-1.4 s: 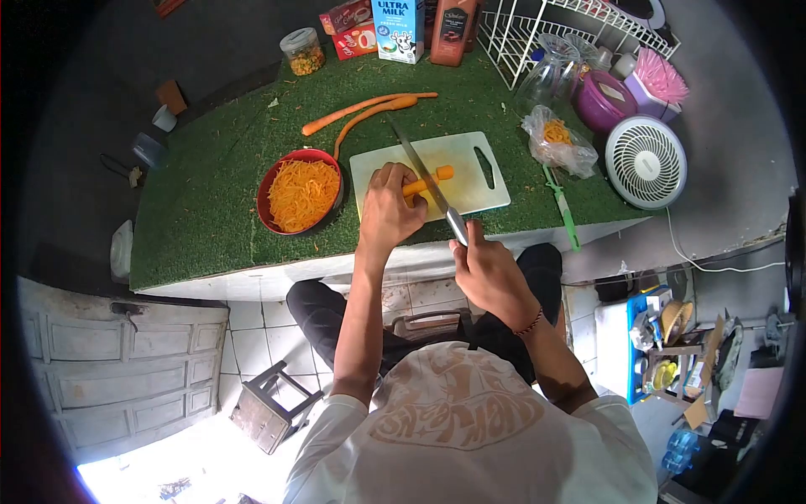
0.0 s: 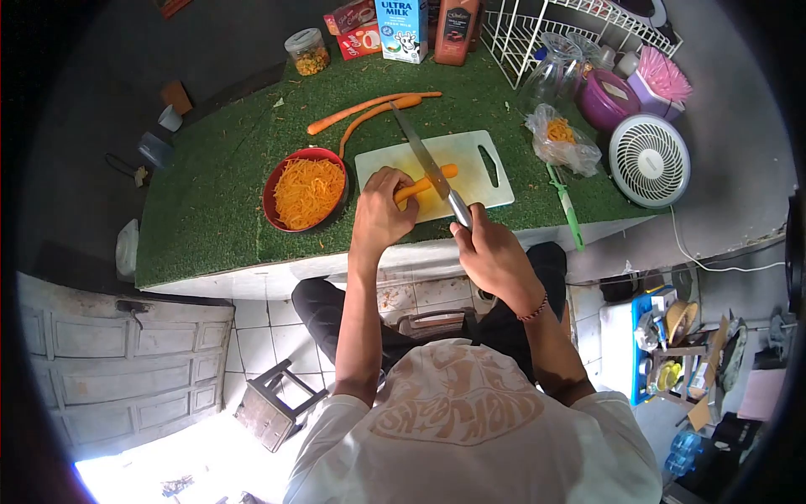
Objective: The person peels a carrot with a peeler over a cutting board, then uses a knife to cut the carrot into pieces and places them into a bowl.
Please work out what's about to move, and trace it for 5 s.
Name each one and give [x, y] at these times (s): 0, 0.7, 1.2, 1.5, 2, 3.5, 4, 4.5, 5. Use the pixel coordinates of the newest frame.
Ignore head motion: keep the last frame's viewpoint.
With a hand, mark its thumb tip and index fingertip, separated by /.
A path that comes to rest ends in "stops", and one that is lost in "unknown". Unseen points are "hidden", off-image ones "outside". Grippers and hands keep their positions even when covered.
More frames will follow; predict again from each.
steel kitchen knife: [435, 173] [418, 189] [415, 192] [414, 185] [405, 185] [437, 156] [445, 149] [459, 179] [497, 192]
peeled carrot, cut into chunks: [422, 185] [415, 188] [411, 183] [409, 188] [404, 195] [469, 201] stops
left hand: [410, 197]/[407, 185] [405, 202]/[398, 190] [400, 203]/[400, 191] [397, 206]/[395, 192] [398, 208]/[392, 196] [396, 191]/[395, 178] [441, 184]/[439, 182] [368, 214]/[373, 204] [294, 198]/[290, 182]
right hand: [454, 231]/[471, 222] [440, 246]/[457, 235] [435, 245]/[451, 240] [434, 234]/[450, 231] [430, 241]/[447, 233] [458, 215]/[470, 213] [468, 224]/[458, 222] [484, 242]/[468, 235] [510, 248]/[505, 236]

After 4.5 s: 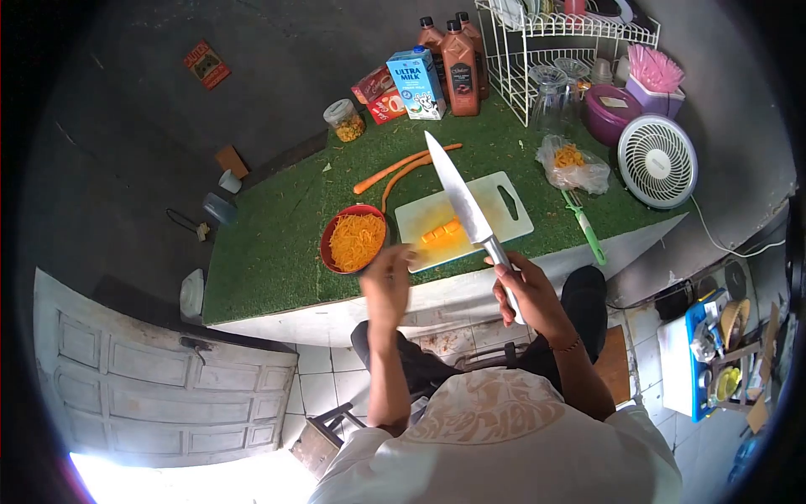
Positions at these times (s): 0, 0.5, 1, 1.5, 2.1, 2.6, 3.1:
steel kitchen knife: [471, 217] [512, 224] [500, 231] [502, 233] [498, 232] [483, 234] [478, 241]
peeled carrot, cut into chunks: [442, 232] [442, 232] [460, 216] [431, 213] [418, 214] [416, 226] [416, 226]
left hand: [403, 254]/[407, 246] [343, 245]/[340, 233] [479, 223]/[469, 206] [443, 212]/[433, 214] [437, 222]/[421, 209] [403, 272]/[391, 259] [426, 244]/[412, 235]
right hand: [498, 266]/[487, 263] [528, 271]/[526, 262] [524, 283]/[525, 264] [527, 284]/[527, 265] [526, 284]/[525, 264] [512, 284]/[512, 262] [506, 286]/[506, 266]

